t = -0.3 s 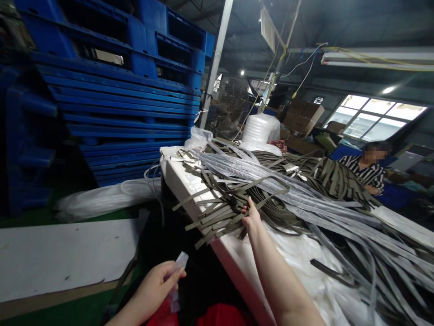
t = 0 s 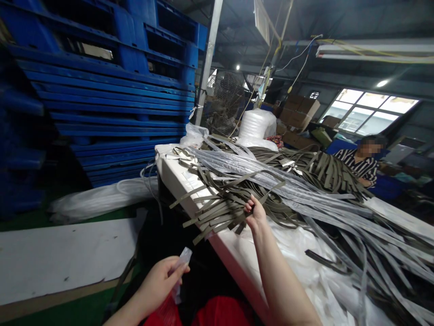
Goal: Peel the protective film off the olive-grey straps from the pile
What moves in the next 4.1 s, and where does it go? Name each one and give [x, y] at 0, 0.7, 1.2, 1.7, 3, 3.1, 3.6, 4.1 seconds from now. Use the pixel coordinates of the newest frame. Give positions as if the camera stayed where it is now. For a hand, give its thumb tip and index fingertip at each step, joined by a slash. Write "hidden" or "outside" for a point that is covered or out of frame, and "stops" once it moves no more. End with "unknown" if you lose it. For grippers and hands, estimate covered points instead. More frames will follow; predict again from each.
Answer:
olive-grey strap: [263, 195] [246, 248] [236, 243] [251, 245] [248, 254] [248, 254] [246, 249] [232, 240]
olive-grey strap: hidden [255, 258] [249, 245] [278, 245] [277, 245] [277, 242] [276, 242] [243, 246]
translucent plastic film sleeve: [183, 260] [236, 298] [225, 300] [202, 278] [207, 297] [208, 295] [208, 290] [199, 312]
left hand: [190, 265]/[188, 276] [238, 309]/outside [229, 308]/outside [205, 290]/[210, 298] [216, 298]/[215, 314] [218, 298]/[215, 313] [219, 291]/[219, 309] [220, 280]/[219, 291]
right hand: [251, 194]/[253, 201] [259, 220]/[249, 224] [236, 247]/[227, 249] [261, 235]/[252, 233] [266, 233]/[257, 233] [265, 232]/[256, 232] [258, 236]/[249, 234] [222, 259]/[213, 265]

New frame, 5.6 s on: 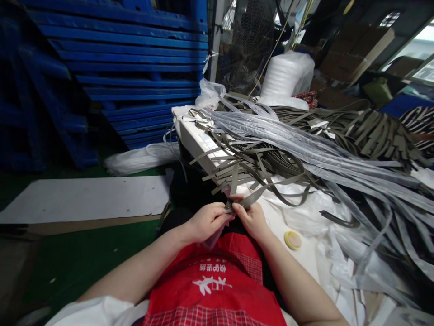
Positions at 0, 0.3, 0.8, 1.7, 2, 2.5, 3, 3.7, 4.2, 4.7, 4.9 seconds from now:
olive-grey strap: [234, 192] [242, 199] [247, 207] [245, 197] [252, 201] [247, 195] [250, 203] [252, 203] [250, 201] [254, 199] [253, 197]
translucent plastic film sleeve: [217, 231] [223, 229] [220, 239] [214, 236] [212, 237] [226, 223] [224, 226] [220, 230] [230, 226] [227, 224] [227, 223]
left hand: [233, 215]/[230, 227] [233, 232]/[234, 227] [234, 224]/[234, 236] [238, 207]/[239, 224] [236, 213]/[236, 231] [241, 205]/[237, 220] unknown
right hand: [233, 205]/[230, 200] [235, 209]/[233, 208] [236, 206]/[240, 215] [239, 189]/[240, 197] [273, 174]/[266, 182] [243, 185]/[245, 194] [262, 172]/[261, 185] [277, 164]/[274, 180] [263, 170]/[257, 185] [285, 166]/[274, 171] [281, 169]/[260, 176]

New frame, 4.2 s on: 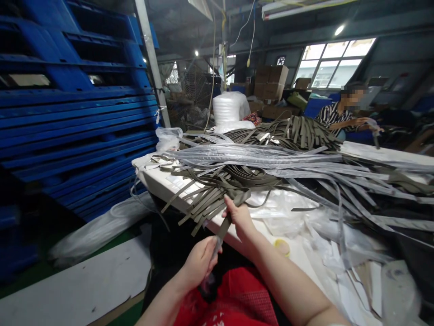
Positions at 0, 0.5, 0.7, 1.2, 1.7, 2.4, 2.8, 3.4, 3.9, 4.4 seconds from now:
olive-grey strap: [223, 229] [225, 226] [223, 225] [227, 221] [218, 236] [220, 228] [230, 219] [237, 185] [227, 176] [211, 178]
olive-grey strap: [224, 230] [226, 227] [225, 226] [230, 223] [220, 237] [222, 228] [233, 220] [247, 185] [232, 175] [213, 179]
translucent plastic film sleeve: [211, 267] [207, 266] [206, 265] [207, 263] [211, 267] [212, 268] [211, 263] [215, 239] [214, 244] [198, 240]
right hand: [224, 195]/[226, 211] [238, 185]/[235, 192] [236, 189]/[224, 201] [239, 192]/[238, 200] unknown

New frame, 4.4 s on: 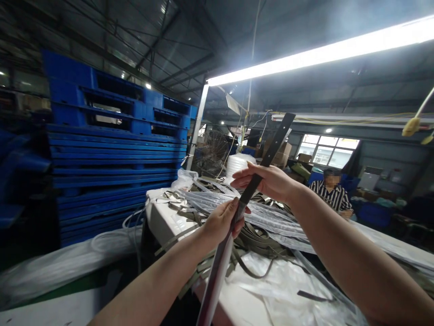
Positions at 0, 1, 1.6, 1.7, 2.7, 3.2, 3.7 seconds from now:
olive-grey strap: [234, 222] [214, 250] [214, 250] [213, 251] [202, 261] [211, 276] [220, 266]
olive-grey strap: [235, 224] [217, 252] [217, 251] [216, 253] [205, 263] [211, 271] [213, 250]
translucent plastic film sleeve: [217, 272] [205, 277] [205, 277] [204, 279] [196, 285] [207, 288] [217, 277]
left hand: [241, 196]/[247, 213] [241, 171]/[242, 197] [244, 163]/[255, 186] [244, 161]/[255, 185] [224, 162]/[228, 178] [225, 178]/[226, 193] [219, 184]/[221, 190]
right hand: [245, 163]/[234, 179] [227, 159]/[216, 184] [240, 134]/[238, 146] [242, 134]/[238, 153] [233, 178]/[236, 175] [220, 224]/[220, 231] [238, 205]/[234, 206]

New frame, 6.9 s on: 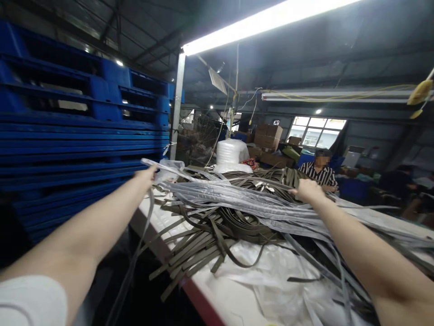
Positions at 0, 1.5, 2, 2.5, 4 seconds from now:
olive-grey strap: [224, 187] [227, 196] [227, 196] [227, 196] hidden
olive-grey strap: [139, 249] [203, 248] [211, 227] [252, 207] hidden
translucent plastic film sleeve: [224, 187] [227, 196] [227, 196] [227, 196] hidden
left hand: [170, 165]/[171, 173] outside/[151, 324] unknown
right hand: [288, 191]/[294, 188] [245, 204]/[247, 209] [314, 196]/[317, 200] unknown

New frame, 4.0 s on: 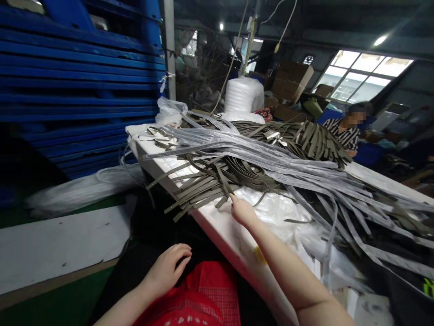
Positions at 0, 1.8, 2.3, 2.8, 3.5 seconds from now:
long white plastic film strip: hidden [191, 304] outside outside [191, 296]
left hand: [188, 257]/[191, 259] [183, 242]/[184, 251] unknown
right hand: [234, 206]/[231, 199] outside [233, 319]/outside outside outside/[202, 308]

